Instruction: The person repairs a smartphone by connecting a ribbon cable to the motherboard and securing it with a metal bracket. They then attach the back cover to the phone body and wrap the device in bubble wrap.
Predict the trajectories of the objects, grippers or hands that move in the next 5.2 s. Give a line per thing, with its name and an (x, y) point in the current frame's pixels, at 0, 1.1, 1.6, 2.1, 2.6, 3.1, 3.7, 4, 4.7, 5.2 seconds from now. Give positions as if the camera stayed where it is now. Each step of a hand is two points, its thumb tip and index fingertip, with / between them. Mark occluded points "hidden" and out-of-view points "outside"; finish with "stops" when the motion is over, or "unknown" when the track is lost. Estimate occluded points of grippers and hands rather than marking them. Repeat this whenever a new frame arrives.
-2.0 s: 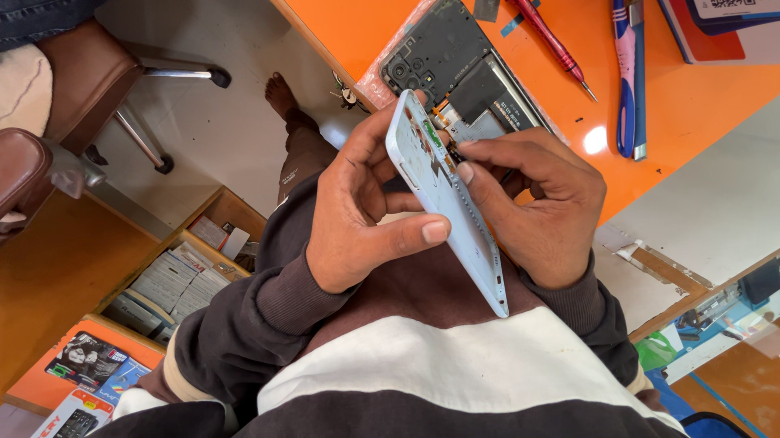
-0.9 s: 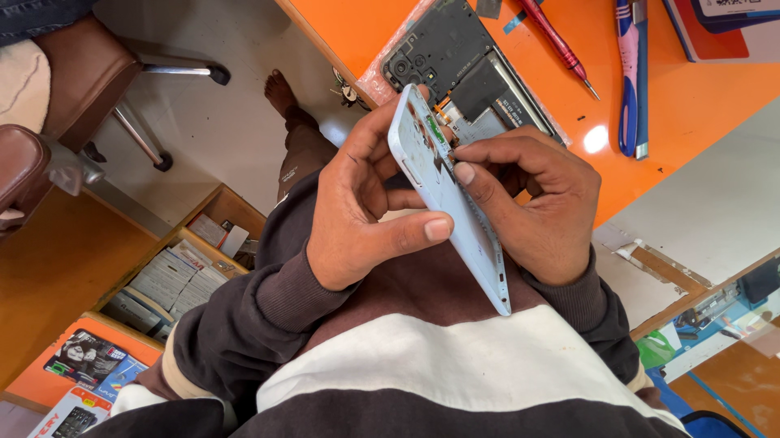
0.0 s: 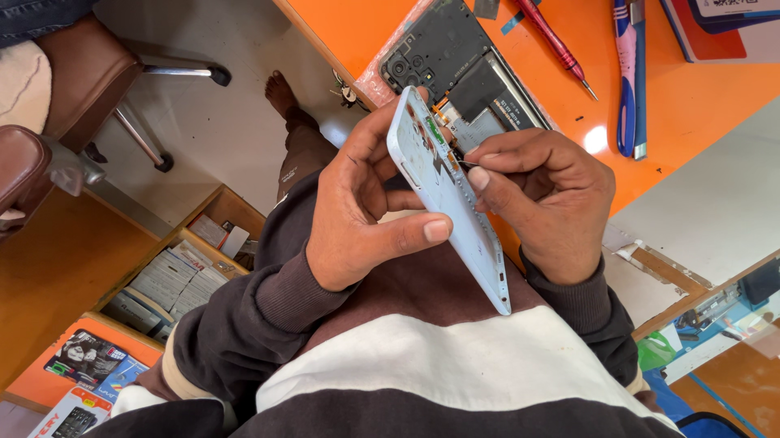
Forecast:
small metal bracket: (467, 163) (472, 160) (465, 155) (469, 156) (463, 153) (466, 156) (491, 162) (474, 147) (469, 154) (466, 151)
right hand: (480, 175)/(491, 165) (487, 173)/(487, 151) (474, 165)/(482, 148) (478, 164)/(486, 154) (472, 164)/(478, 151) (479, 168)/(481, 136) (505, 162)/(511, 144) (485, 157)/(498, 151) (474, 165)/(489, 155) (472, 166)/(483, 149)

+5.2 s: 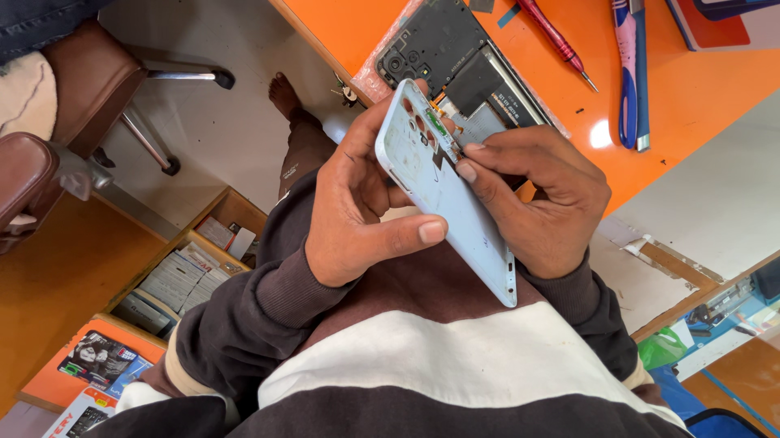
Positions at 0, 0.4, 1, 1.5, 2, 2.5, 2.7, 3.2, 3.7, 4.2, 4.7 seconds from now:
small metal bracket: (461, 153) (464, 163) (452, 169) (446, 168) (448, 169) (450, 170) (450, 171) (448, 175) (450, 177) (447, 180) hidden
left hand: (436, 224)/(411, 97) (438, 223)/(410, 98) (437, 206)/(413, 102) (452, 209)/(424, 99) (456, 215)/(423, 97) (453, 215)/(421, 95) (453, 216)/(422, 96) (450, 215)/(422, 102) (445, 216)/(418, 102) (441, 210)/(418, 107) (454, 217)/(421, 103)
right hand: (468, 168)/(477, 151) (471, 174)/(473, 149) (465, 180)/(463, 158) (452, 178)/(459, 160) (456, 172)/(461, 151) (468, 186)/(456, 157) (467, 187)/(458, 157) (460, 190)/(455, 163) (461, 190)/(458, 165) (458, 193)/(457, 170) (459, 193)/(453, 174)

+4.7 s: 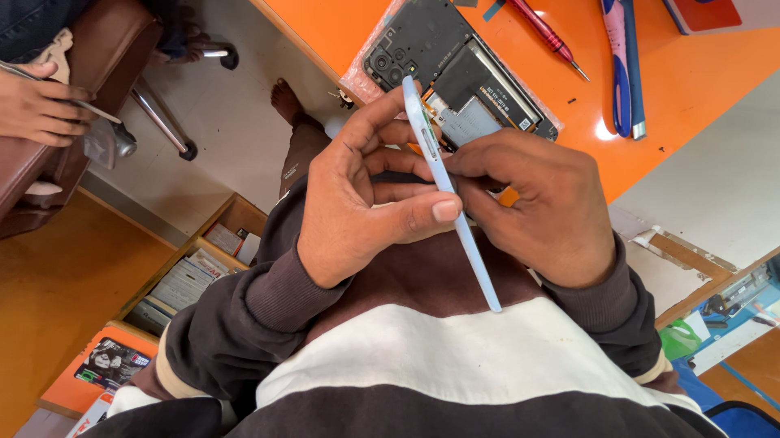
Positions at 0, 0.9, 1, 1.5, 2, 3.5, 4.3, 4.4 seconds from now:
light blue phone back cover: (448, 192) (452, 195) (454, 196) (461, 199) (465, 199) (456, 200) (451, 199) (449, 199)
left hand: (450, 206)/(417, 90) (446, 200)/(420, 93) (450, 202)/(424, 93) (458, 216)/(431, 92) (464, 238)/(435, 94) (452, 236)/(424, 100) (447, 229)/(413, 99) (446, 230)/(411, 100)
right hand: (458, 182)/(450, 162) (496, 167)/(478, 153) (478, 170)/(470, 150) (460, 169)/(463, 156) (466, 162)/(471, 157) (477, 157)/(481, 150) (476, 169)/(469, 153) (468, 166)/(466, 155)

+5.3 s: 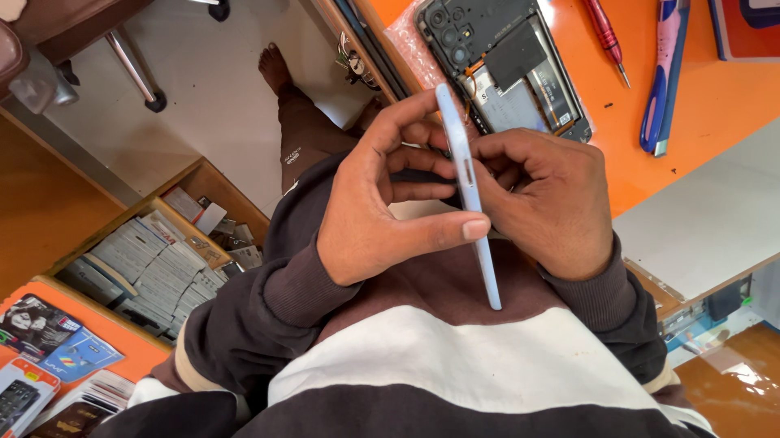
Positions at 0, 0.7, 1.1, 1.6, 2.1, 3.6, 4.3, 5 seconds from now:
small metal bracket: hidden hidden hidden (484, 159) (467, 171) (462, 165) (463, 162) (467, 159)
right hand: (463, 166)/(469, 148) (462, 165)/(467, 157) (462, 167)/(470, 155) (490, 171)/(484, 144) (484, 183)/(481, 163) (478, 172)/(520, 133) (471, 171)/(501, 123) (473, 167)/(496, 116)

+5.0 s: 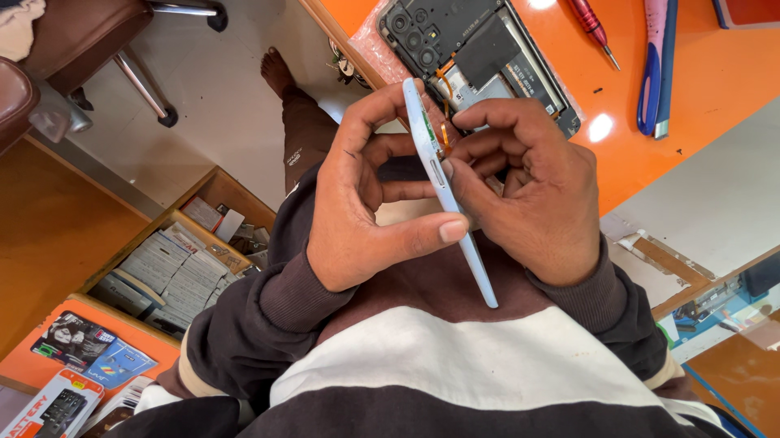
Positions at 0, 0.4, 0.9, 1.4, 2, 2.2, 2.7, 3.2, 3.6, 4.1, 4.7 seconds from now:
small metal bracket: (442, 159) (476, 153) (482, 164) (479, 168) (476, 173) (470, 162) (448, 160) (445, 160) (444, 157) hidden hidden
right hand: (451, 167)/(466, 113) (489, 156)/(488, 129) (489, 168)/(489, 146) (500, 187)/(503, 171) (490, 174)/(485, 140) (480, 165)/(475, 145) (459, 169)/(470, 132) (458, 163)/(499, 125) (458, 160)/(502, 122) (463, 161)/(485, 112) (458, 161)/(471, 106)

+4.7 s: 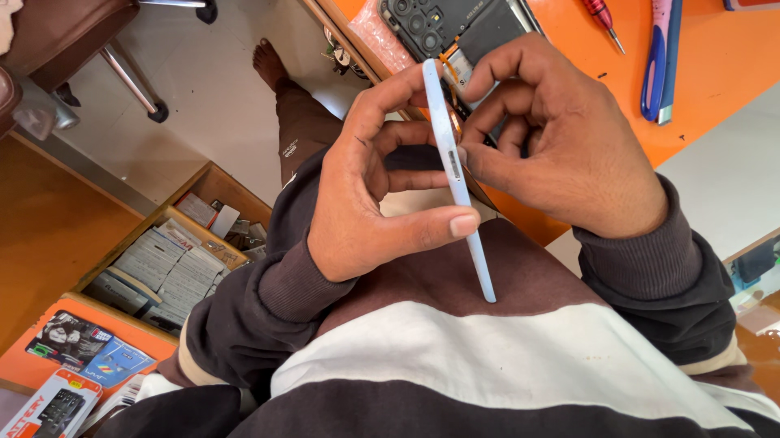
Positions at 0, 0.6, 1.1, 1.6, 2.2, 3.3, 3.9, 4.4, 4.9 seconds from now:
light blue phone back cover: (457, 181) (451, 176) (445, 176) (444, 174) (442, 174) (444, 176) stops
left hand: (467, 222)/(424, 76) (459, 213)/(411, 74) (455, 208)/(404, 71) (452, 205)/(403, 72) (451, 203)/(403, 75) (450, 197)/(403, 69) (452, 205)/(405, 72) (457, 205)/(409, 71) (456, 205)/(412, 65)
right hand: (464, 149)/(478, 91) (450, 156)/(451, 122) (448, 154)/(447, 128) (445, 150)/(439, 122) (446, 150)/(438, 124) (450, 157)/(455, 138) (464, 143)/(508, 102) (461, 143)/(507, 86) (461, 142)/(507, 88)

